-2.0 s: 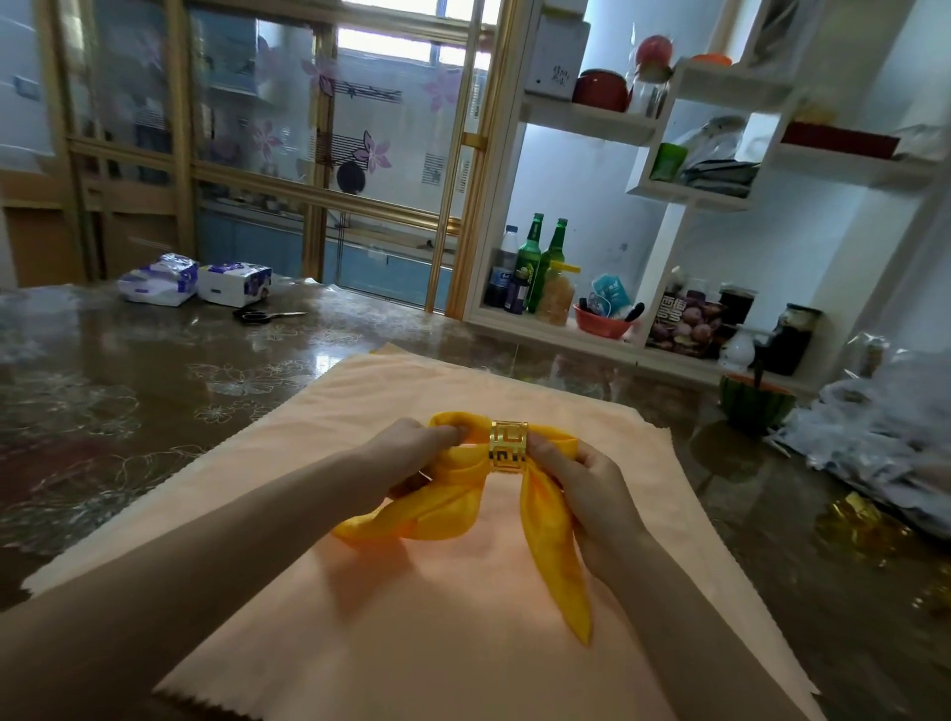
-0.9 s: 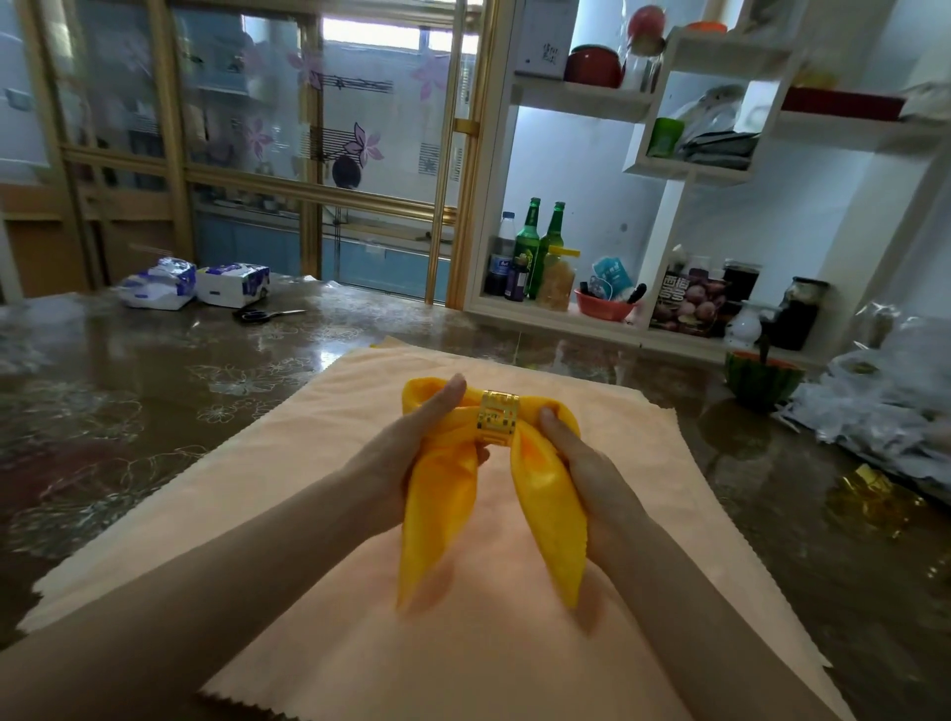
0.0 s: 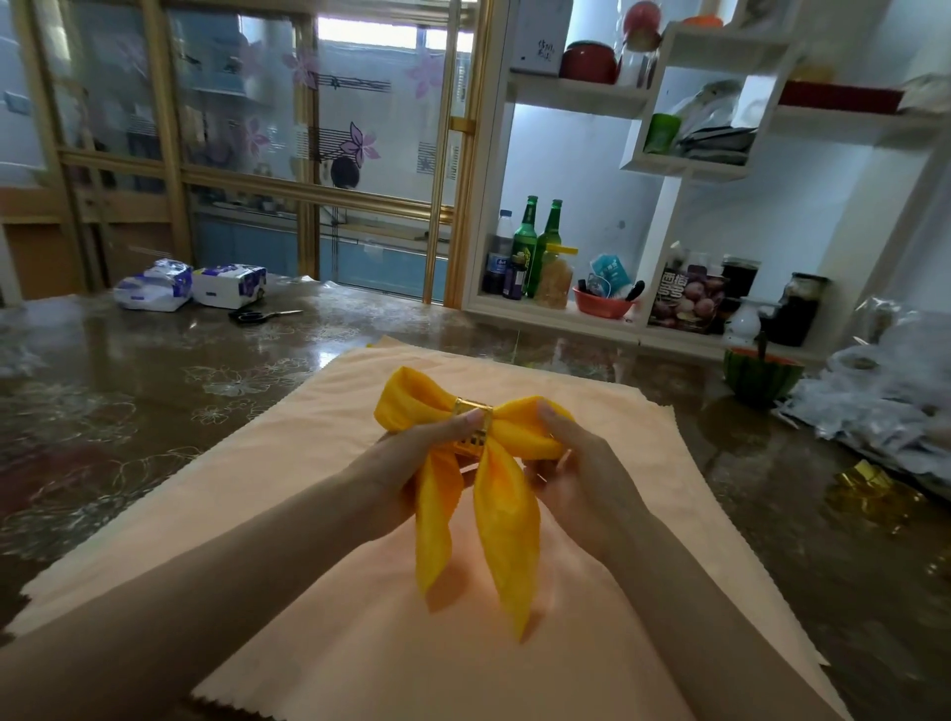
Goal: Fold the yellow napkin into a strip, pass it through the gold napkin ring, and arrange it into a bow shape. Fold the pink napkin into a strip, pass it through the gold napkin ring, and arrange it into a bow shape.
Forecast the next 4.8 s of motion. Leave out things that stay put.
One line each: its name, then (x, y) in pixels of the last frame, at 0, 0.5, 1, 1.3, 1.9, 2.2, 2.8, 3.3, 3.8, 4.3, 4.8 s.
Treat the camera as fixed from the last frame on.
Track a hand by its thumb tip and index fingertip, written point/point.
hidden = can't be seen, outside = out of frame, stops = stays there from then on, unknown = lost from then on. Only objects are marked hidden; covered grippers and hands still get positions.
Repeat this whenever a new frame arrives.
yellow napkin: (483, 450) (497, 450) (523, 436) (503, 434) (271, 399) (282, 400) (210, 374) (222, 357) (208, 357) stops
gold napkin ring: (473, 425) (502, 420) (520, 416) (500, 405) (256, 384) (261, 376) (200, 362) (218, 345) stops
pink napkin: (461, 520) (461, 520) (461, 520) (461, 520) (461, 520) (461, 520) (461, 520) (461, 520) (461, 520) (461, 520) (512, 580)
left hand: (484, 417)/(490, 409) (488, 407)/(514, 431) (523, 423)/(529, 413) (501, 407)/(497, 408) (265, 380)/(228, 391) (304, 364)/(228, 395) (204, 379)/(182, 389) (224, 385)/(182, 356) (419, 520)/(396, 462) (631, 668)/(643, 582) outside/(717, 687)
right hand: (528, 406)/(518, 417) (476, 441)/(455, 434) (487, 471)/(472, 447) (473, 473)/(462, 470) (433, 484)/(421, 475) (429, 493)/(416, 482) (432, 498)/(415, 495) (419, 488)/(409, 498) (452, 486)/(434, 484) (638, 492)/(623, 490) (641, 503)/(628, 502)

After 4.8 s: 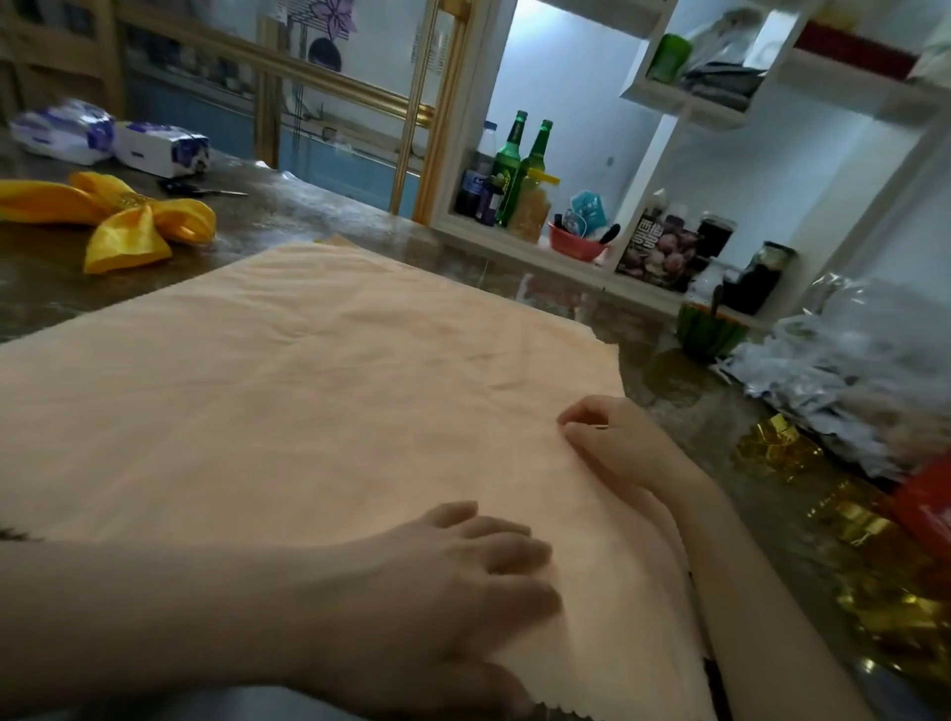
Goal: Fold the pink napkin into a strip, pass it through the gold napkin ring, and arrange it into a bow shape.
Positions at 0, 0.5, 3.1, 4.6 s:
pink napkin: (357, 416) (358, 409) (413, 394) (410, 410)
left hand: (538, 670)/(588, 576) (543, 638)/(581, 601) (285, 286)/(277, 240) (320, 406)/(312, 356)
right hand: (563, 422)/(550, 420) (564, 424)/(550, 424) (528, 414)/(544, 385) (455, 423)/(448, 393)

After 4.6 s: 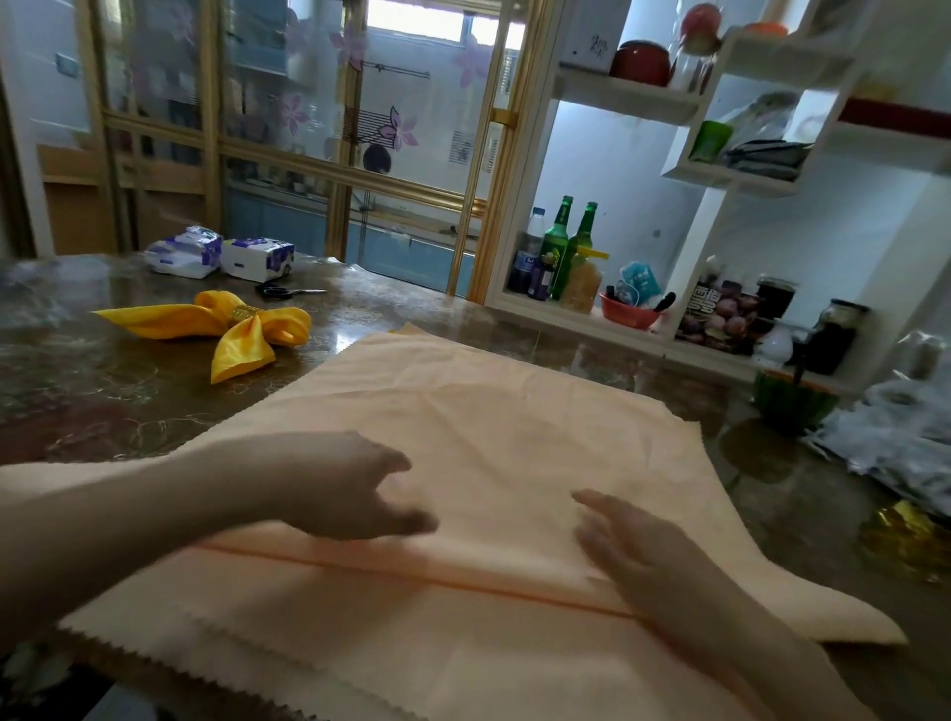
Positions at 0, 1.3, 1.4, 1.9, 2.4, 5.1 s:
pink napkin: (490, 498) (519, 483) (517, 483) (493, 469) (439, 476) (456, 513)
left hand: (442, 520)/(417, 459) (551, 529)/(554, 482) (553, 542)/(554, 490) (568, 555)/(552, 492) (315, 512)/(295, 459) (451, 388)/(462, 386)
right hand: (567, 529)/(550, 493) (550, 531)/(544, 478) (558, 542)/(549, 489) (666, 539)/(688, 483) (509, 504)/(490, 459) (524, 424)/(527, 402)

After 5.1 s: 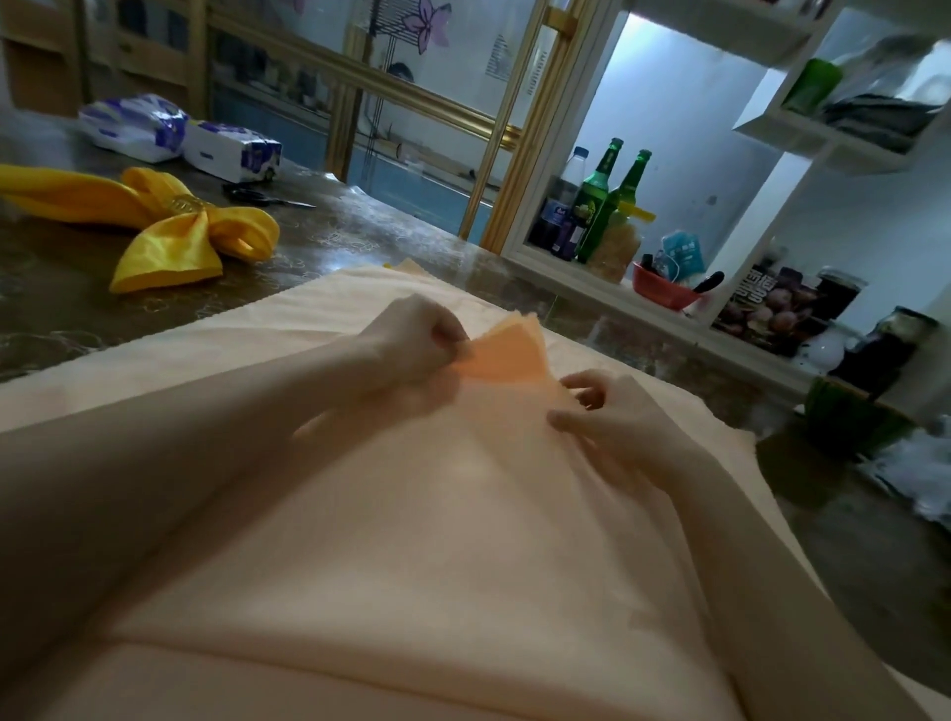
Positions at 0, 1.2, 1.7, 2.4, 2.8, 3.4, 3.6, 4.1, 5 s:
pink napkin: (438, 513) (431, 530) (428, 529) (424, 523) (426, 534) (419, 531) (434, 547) (433, 556) (445, 560)
left hand: (454, 348)/(469, 347) (449, 345)/(477, 335) (482, 380)/(477, 385) (471, 387)/(461, 385) (478, 388)/(471, 365) (455, 384)/(459, 377) (483, 393)/(452, 399) (481, 421)/(461, 376) (481, 408)/(454, 417)
right hand: (544, 409)/(550, 380) (522, 390)/(515, 384) (516, 408)/(499, 412) (517, 405)/(503, 402) (490, 392)/(491, 368) (497, 408)/(497, 408) (498, 422)/(508, 417) (475, 441)/(481, 423) (553, 467)/(544, 485)

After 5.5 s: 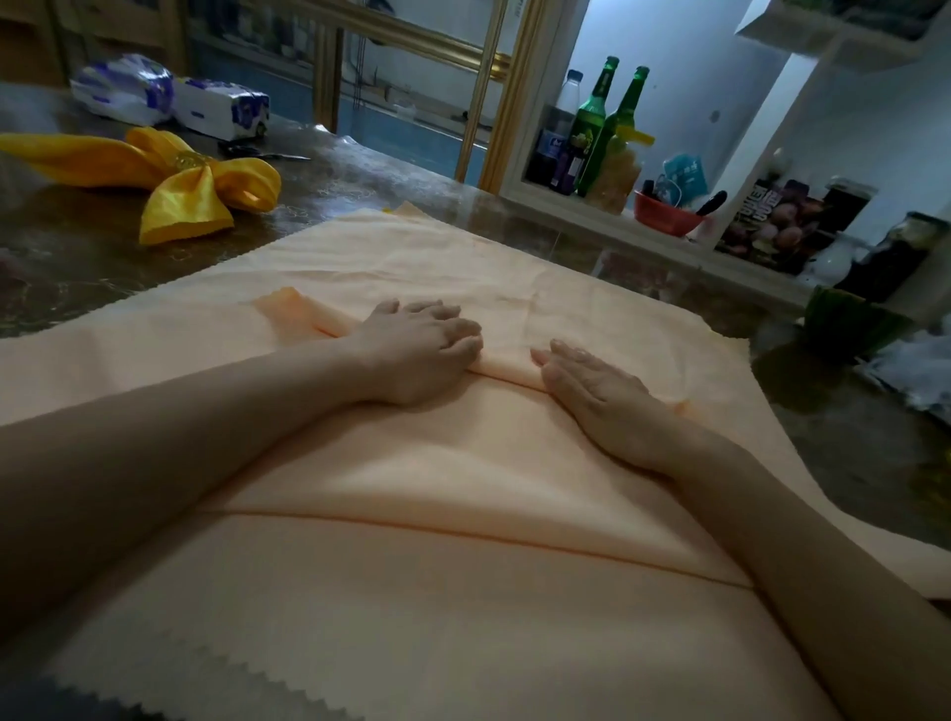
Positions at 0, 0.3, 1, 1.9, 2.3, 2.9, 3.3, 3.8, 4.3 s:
pink napkin: (468, 453) (463, 442) (471, 457) (498, 434) (497, 443) (477, 443) (478, 449) stops
left hand: (482, 335)/(487, 322) (458, 341)/(454, 340) (474, 357)/(472, 345) (473, 371)/(472, 353) (488, 378)/(470, 378) (435, 382)/(438, 376) (440, 405)/(462, 360) (473, 418)/(451, 399) (452, 404)/(449, 384)
right hand: (536, 366)/(522, 341) (544, 368)/(539, 362) (509, 371)/(510, 336) (563, 396)/(559, 388) (538, 384)/(545, 393) (537, 411)/(532, 400) (532, 428)/(515, 395) (524, 427)/(518, 410) (542, 427)/(525, 398)

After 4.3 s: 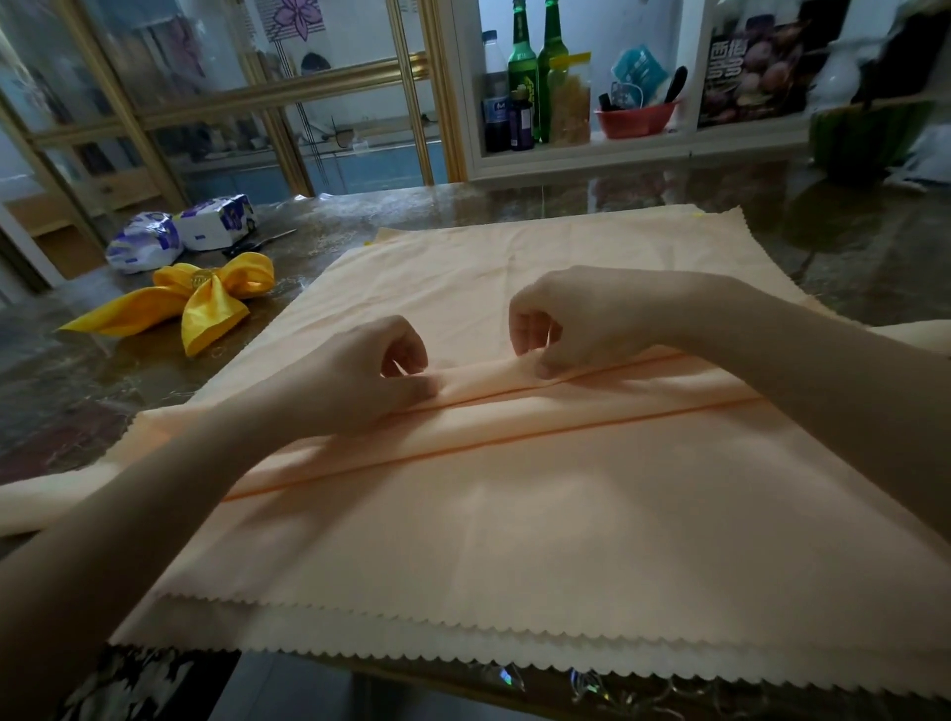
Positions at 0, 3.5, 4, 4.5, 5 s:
pink napkin: (483, 404) (547, 341) (536, 333) (477, 360) (417, 368)
left hand: (443, 381)/(433, 366) (478, 358)/(467, 335) (518, 298)/(498, 357) (481, 373)/(500, 360) (371, 377)/(366, 358)
right hand: (525, 370)/(504, 352) (633, 335)/(664, 326) (601, 317)/(596, 314) (471, 344)/(464, 331) (477, 366)/(427, 359)

